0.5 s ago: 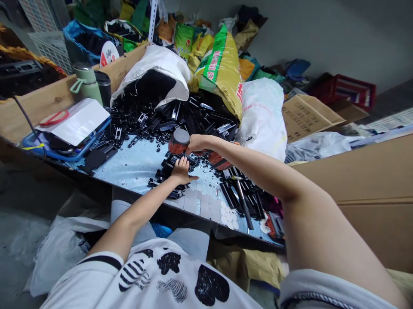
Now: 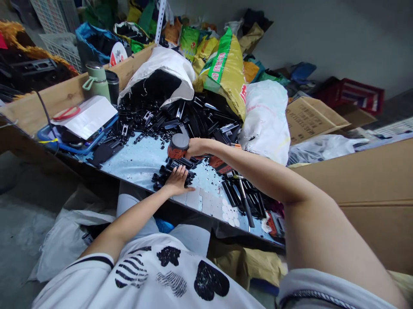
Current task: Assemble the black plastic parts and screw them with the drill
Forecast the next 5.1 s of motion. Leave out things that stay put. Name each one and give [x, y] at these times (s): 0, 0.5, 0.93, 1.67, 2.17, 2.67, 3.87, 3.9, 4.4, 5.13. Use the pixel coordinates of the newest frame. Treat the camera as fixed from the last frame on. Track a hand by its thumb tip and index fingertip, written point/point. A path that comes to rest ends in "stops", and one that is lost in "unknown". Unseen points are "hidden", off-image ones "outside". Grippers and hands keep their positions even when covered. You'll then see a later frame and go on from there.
orange cordless drill: [197, 151] [192, 163] [186, 170] [236, 154] [233, 156] [235, 163] [229, 188] [227, 188] [248, 210] [289, 210]
left hand: [195, 189]/[188, 171] [195, 189]/[188, 172] [195, 188]/[190, 172] [181, 194]/[182, 177] [181, 193]/[182, 176] [181, 192]/[181, 176] [180, 192]/[180, 176] [180, 191]/[180, 176] [184, 192]/[184, 178] [189, 191]/[185, 188]
right hand: [188, 159]/[190, 158] [186, 172]/[187, 170] [178, 179]/[178, 176] [218, 156]/[223, 156] [216, 163]/[218, 160] [217, 169]/[216, 166] [214, 193]/[211, 190] [213, 194]/[211, 191] [230, 211]/[226, 203] [272, 198]/[278, 198]

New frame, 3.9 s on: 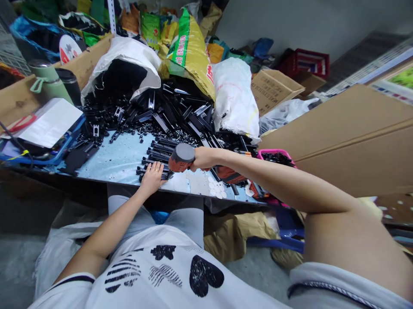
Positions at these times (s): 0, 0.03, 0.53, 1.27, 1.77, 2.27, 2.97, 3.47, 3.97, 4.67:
orange cordless drill: [203, 162] [201, 163] [224, 178] [264, 173] [257, 167] stops
batch of assembled black plastic stands: [158, 158] [158, 158] [158, 158] [158, 158] [161, 159] [159, 169] [95, 236] hidden hidden hidden
left hand: [166, 180]/[164, 165] [166, 180]/[164, 165] [170, 179]/[168, 166] [174, 177]/[171, 176] [171, 184]/[170, 175] [152, 186]/[150, 188] [84, 242]/[95, 233] unknown
right hand: [194, 172]/[191, 170] [193, 173]/[191, 171] [211, 184]/[207, 179] [249, 166]/[254, 166] [180, 145]/[176, 140] [164, 158]/[163, 150] [91, 239]/[87, 218] [101, 234]/[94, 225] [149, 196]/[145, 198] [162, 129]/[160, 125]

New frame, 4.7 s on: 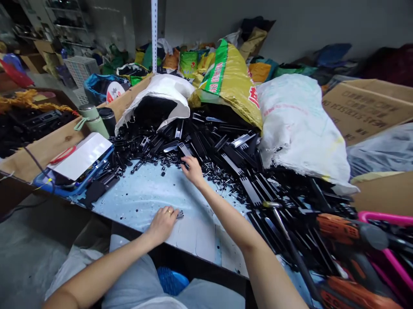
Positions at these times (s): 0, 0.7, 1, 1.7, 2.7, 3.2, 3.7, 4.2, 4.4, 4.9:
black slotted plastic plate: [185, 151] [218, 171] [208, 232] [213, 240] [205, 226] [197, 236] [201, 237] [198, 237] [189, 230] [188, 231]
small black plastic hinge arm: [179, 215] [178, 215] [180, 214] [202, 239] [199, 220] [185, 219] hidden hidden hidden hidden
black plastic base plate: hidden hidden hidden hidden hidden hidden [284, 190] [218, 260] [217, 260] [216, 257]
left hand: [175, 217]/[180, 210] [175, 219]/[177, 211] [177, 218]/[179, 210] [198, 241]/[202, 228] [196, 223]/[197, 211] [189, 234]/[203, 231] [198, 220]/[198, 205] [206, 234]/[211, 224] [201, 236]/[204, 231] [209, 262]/[206, 233]
right hand: [183, 164]/[182, 159] [210, 175]/[212, 164] [210, 240]/[212, 228] [209, 247]/[204, 224] [200, 234]/[203, 213] [312, 178]/[313, 178] [284, 194]/[281, 194] [224, 269]/[220, 255] [222, 266]/[225, 257] [212, 259]/[216, 253]

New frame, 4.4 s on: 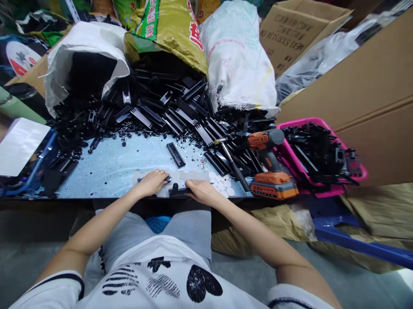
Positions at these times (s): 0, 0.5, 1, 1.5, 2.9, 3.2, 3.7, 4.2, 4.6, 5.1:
black slotted plastic plate: [157, 180] [155, 181] [153, 181] [161, 177] [161, 177] [160, 177] [166, 176] [166, 227] [166, 173] [145, 151]
black slotted plastic plate: [176, 154] [176, 154] [176, 154] [176, 154] [176, 154] [176, 154] [176, 154] [176, 154] [174, 152] [168, 160]
black plastic base plate: [181, 191] [180, 190] [178, 184] [184, 183] [184, 183] [184, 183] [183, 181] [185, 235] hidden hidden
left hand: [166, 181]/[170, 177] [175, 195]/[171, 177] [171, 191]/[167, 180] [165, 135]/[164, 135] [143, 162]/[145, 159] [145, 174]/[148, 170] [168, 184]/[165, 175] [146, 231]/[169, 211] [170, 180]/[163, 167] unknown
right hand: [185, 194]/[188, 188] [177, 192]/[181, 188] [175, 187]/[179, 183] [185, 161]/[186, 159] [181, 173]/[178, 174] [175, 177]/[172, 177] [181, 186]/[190, 178] [183, 206]/[164, 197] [170, 154]/[176, 145] [167, 156]/[168, 150]

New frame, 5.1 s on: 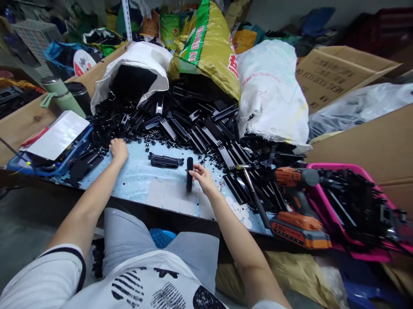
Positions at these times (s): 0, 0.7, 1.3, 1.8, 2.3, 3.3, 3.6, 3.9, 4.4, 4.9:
black slotted plastic plate: [190, 174] [187, 187] [186, 180] [187, 192] [179, 189] [171, 191] [170, 191] [176, 190] stops
small black plastic hinge arm: hidden [176, 179] [180, 178] hidden hidden hidden hidden [162, 198] stops
right hand: [190, 171]/[191, 164] [185, 178]/[180, 167] [184, 186]/[184, 169] [254, 127]/[252, 128] unknown

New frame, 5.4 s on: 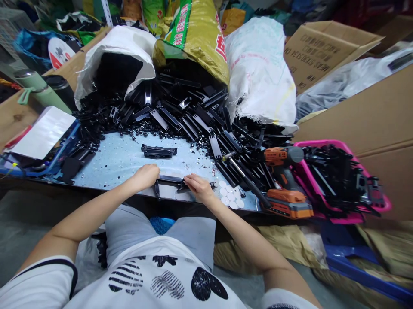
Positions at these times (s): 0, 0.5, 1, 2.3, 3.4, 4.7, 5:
black slotted plastic plate: [169, 179] [170, 180] [169, 181] [181, 224] [160, 152] stops
black plastic base plate: [195, 187] [195, 187] [195, 187] [193, 228] hidden hidden hidden
black slotted plastic plate: hidden hidden hidden hidden [172, 170] [175, 184] [175, 184]
handful of flat black plastic pieces: [75, 164] [75, 164] [75, 164] [75, 164] [75, 164] [92, 160] [110, 153]
left hand: [157, 175]/[155, 178] [162, 189]/[154, 190] [163, 188]/[160, 191] [173, 232]/[186, 204] [115, 128]/[105, 129] [102, 162]/[76, 154] [113, 158]/[99, 147]
right hand: [188, 183]/[183, 180] [159, 182]/[153, 171] [164, 186]/[159, 175] [179, 195]/[168, 182] [174, 177]/[176, 169] [177, 191]/[179, 185] [177, 191]/[178, 185]

